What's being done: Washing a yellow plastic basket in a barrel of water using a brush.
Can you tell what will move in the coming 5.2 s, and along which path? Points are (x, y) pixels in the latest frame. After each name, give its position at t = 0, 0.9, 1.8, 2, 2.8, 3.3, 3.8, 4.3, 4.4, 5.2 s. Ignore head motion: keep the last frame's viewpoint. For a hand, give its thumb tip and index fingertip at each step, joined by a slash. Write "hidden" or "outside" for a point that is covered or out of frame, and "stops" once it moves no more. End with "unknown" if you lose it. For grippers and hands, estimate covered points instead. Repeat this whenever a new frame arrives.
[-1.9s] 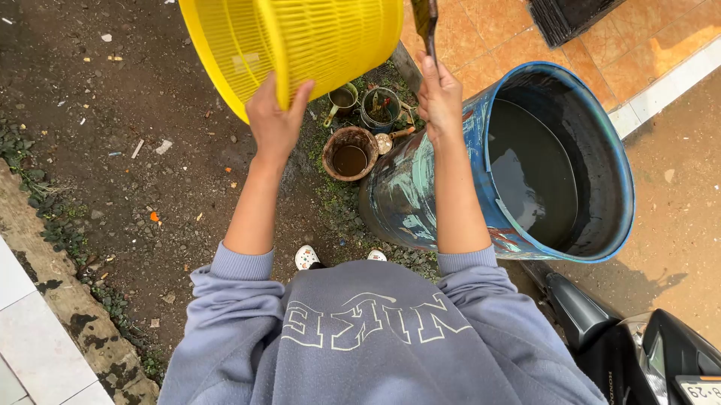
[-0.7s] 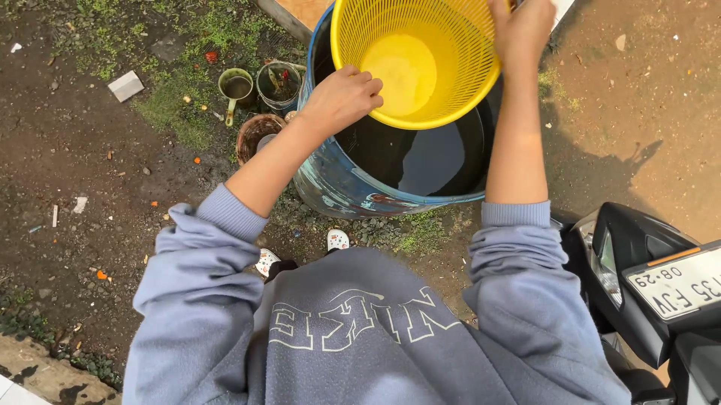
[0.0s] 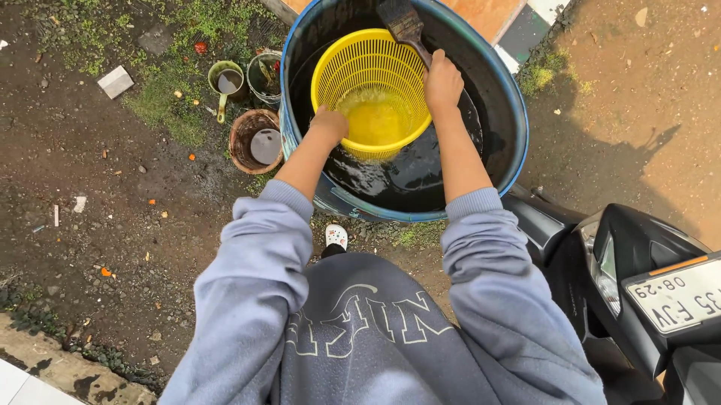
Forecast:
yellow plastic basket: (372, 94) (374, 125) (353, 68) (345, 71) (335, 82) (366, 93) (381, 63) (384, 51) (381, 55) (380, 66)
dark wide paintbrush: (407, 27) (435, 42) outside outside (445, 16) (455, 50) (445, 27) (436, 3) (431, 2) (423, 36)
left hand: (341, 135)/(342, 134) (323, 149)/(331, 146) (275, 93)/(287, 97) (262, 98)/(284, 103) (345, 142)/(346, 119) (365, 151)/(367, 139) (388, 123)/(388, 121) (380, 127)/(390, 119) (380, 129)/(394, 118) (408, 109)/(407, 86)
right hand: (425, 71)/(438, 65) (428, 94)/(442, 95) (440, 13)/(464, 20) (430, 2)/(455, 8) (410, 21)/(432, 27) (438, 81)/(450, 84) (440, 78)/(456, 66) (444, 51)/(455, 41) (443, 51)/(455, 41) (433, 79)/(445, 66)

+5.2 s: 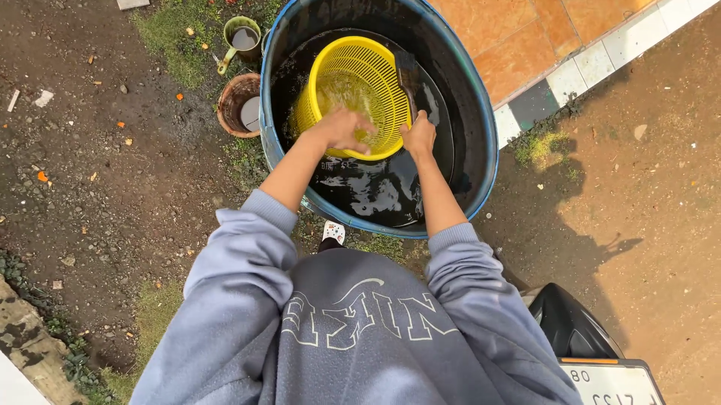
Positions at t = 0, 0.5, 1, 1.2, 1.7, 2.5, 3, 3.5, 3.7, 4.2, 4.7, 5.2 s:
yellow plastic basket: (355, 96) (352, 121) (351, 128) (346, 122) (313, 109) (320, 101) (317, 97) (322, 99) (331, 99) (336, 114) (332, 103) (344, 105)
dark wide paintbrush: (408, 83) (397, 98) (349, 111) (350, 104) (345, 90) (374, 124) (390, 126) (398, 132) (371, 119) (390, 112) (391, 105) (405, 78)
left hand: (363, 146)/(370, 124) (311, 107)/(309, 85) (315, 124)/(315, 98) (324, 132)/(325, 103) (329, 136)/(331, 106) (313, 120)/(328, 114) (312, 116)/(325, 113) (310, 119)/(321, 112) (311, 116)/(319, 110) (301, 111)/(310, 103) (294, 107)/(303, 95) (294, 105)/(296, 89)
right hand: (404, 125)/(419, 118) (397, 124)/(413, 125) (376, 140)/(374, 118) (363, 143)/(360, 119) (364, 129)/(363, 105) (407, 138)/(402, 120) (418, 140)/(412, 123) (423, 151)/(417, 131) (405, 146)/(399, 124) (420, 141)/(413, 121) (420, 133)/(411, 118) (425, 116)/(422, 96)

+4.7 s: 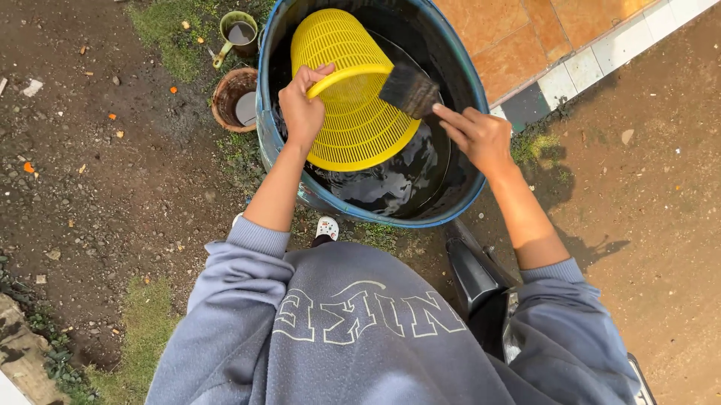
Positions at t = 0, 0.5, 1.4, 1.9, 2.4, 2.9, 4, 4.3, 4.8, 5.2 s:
yellow plastic basket: (351, 92) (361, 95) (379, 78) (398, 86) (394, 99) (382, 122) (392, 115) (390, 98) (398, 61) (379, 51)
dark wide paintbrush: (413, 94) (427, 67) (465, 72) (491, 53) (479, 53) (348, 57) (458, 37) (486, 47) (545, 48) (536, 46)
left hand: (313, 96)/(323, 83) (311, 95)/(314, 77) (330, 77)/(321, 38) (336, 77)/(323, 39) (369, 136)/(341, 107) (355, 154)/(350, 153) (401, 126)/(390, 128) (356, 86)/(349, 98) (299, 47)/(322, 43) (283, 62)/(307, 56)
right hand: (442, 123)/(434, 107) (446, 106)/(445, 86) (426, 117)/(438, 118) (452, 108)/(466, 96) (442, 107)/(456, 99) (365, 111)/(372, 94) (450, 68)/(448, 81) (477, 90)/(480, 107) (524, 90)/(517, 109) (514, 93)/(504, 109)

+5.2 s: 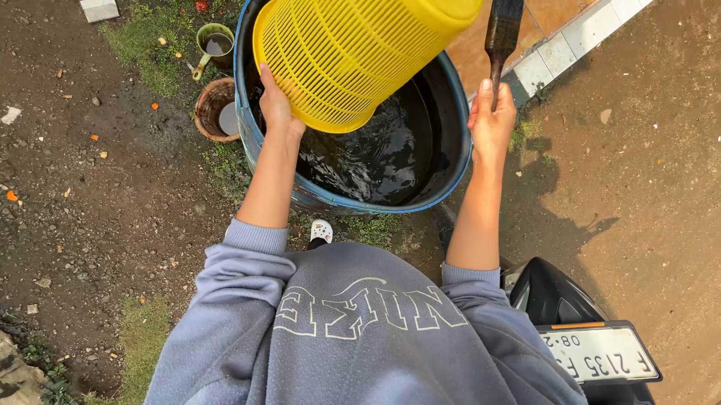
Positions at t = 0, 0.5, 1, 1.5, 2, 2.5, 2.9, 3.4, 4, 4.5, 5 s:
yellow plastic basket: (355, 51) (334, 53) (336, 54) (348, 60) (339, 60) (335, 52) (345, 57) (345, 49) (326, 49) (325, 27) (333, 23)
dark wide paintbrush: (502, 34) (439, 57) (440, 24) (434, 29) (441, 35) (430, 18) (430, 15) (469, 16) (425, 38) (475, 35) (458, 36)
left hand: (262, 66)/(285, 59) (263, 72)/(289, 64) (269, 82)/(290, 75) (273, 86)/(291, 79) (270, 93)/(290, 85) (272, 92)/(291, 84) (276, 87)/(294, 79) (266, 80)/(285, 70) (261, 78)/(277, 67) (252, 48)/(259, 27) (276, 50)/(278, 44)
right hand: (486, 80)/(478, 97) (439, 112)/(455, 92) (437, 81)/(452, 55) (432, 81)/(448, 53) (427, 98)/(443, 70) (426, 81)/(441, 53) (423, 74)/(437, 43) (452, 74)/(479, 42) (421, 97)/(439, 68) (451, 100)/(477, 70) (445, 95)/(467, 66)

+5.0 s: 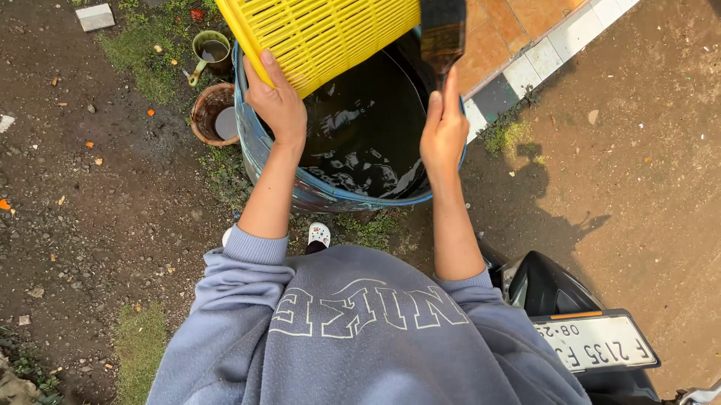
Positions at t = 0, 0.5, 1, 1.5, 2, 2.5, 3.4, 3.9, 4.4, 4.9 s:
yellow plastic basket: (321, 28) (351, 40) (372, 59) (367, 72) (354, 68) (354, 54) (352, 53) (356, 57) (348, 58) (344, 56)
dark wide paintbrush: (443, 38) (507, 25) (489, 36) (483, 66) (463, 72) (454, 76) (439, 76) (415, 83) (472, 85) (444, 70)
left hand: (265, 54)/(268, 49) (279, 66)/(284, 67) (314, 89)/(318, 81) (302, 60)/(308, 38) (324, 75)/(329, 60) (339, 84)/(341, 68) (308, 77)/(313, 61) (312, 78)/(317, 64) (289, 68)/(294, 51) (290, 69)/(294, 51)
right hand: (433, 96)/(452, 67) (478, 69)/(489, 49) (455, 73)/(468, 66) (435, 105)/(461, 93) (449, 114)/(458, 100) (440, 121)/(455, 98) (441, 126)/(459, 101) (421, 133)/(435, 106) (461, 131)/(480, 108) (440, 126)/(456, 100)

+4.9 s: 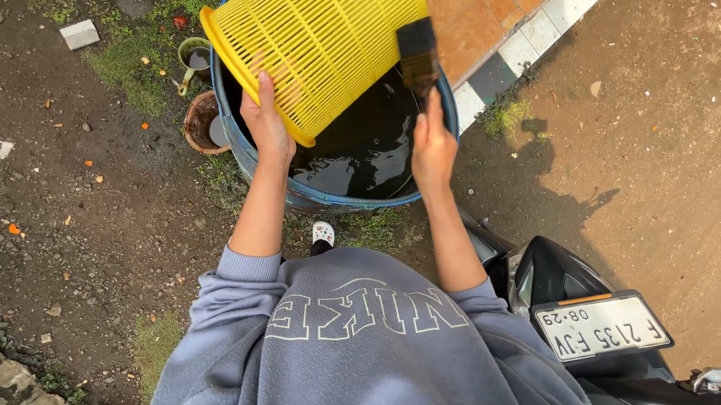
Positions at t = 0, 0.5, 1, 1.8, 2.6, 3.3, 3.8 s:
yellow plastic basket: (315, 56) (306, 58) (320, 54) (312, 57) (344, 84) (342, 90) (341, 92)
dark wide paintbrush: (419, 61) (379, 33) (333, 52) (386, 63) (423, 28) hidden hidden
left hand: (261, 76)/(264, 56) (266, 72)/(266, 52) (280, 70)/(282, 53) (308, 75)/(307, 65) (338, 151)/(359, 147) (281, 85)/(281, 29) (284, 86)/(289, 37)
right hand: (421, 118)/(435, 90) (387, 93)/(398, 59) (372, 100)/(375, 64) (398, 121)/(402, 88) (398, 72)/(429, 56) (394, 103)/(406, 79) (389, 108)/(403, 94)

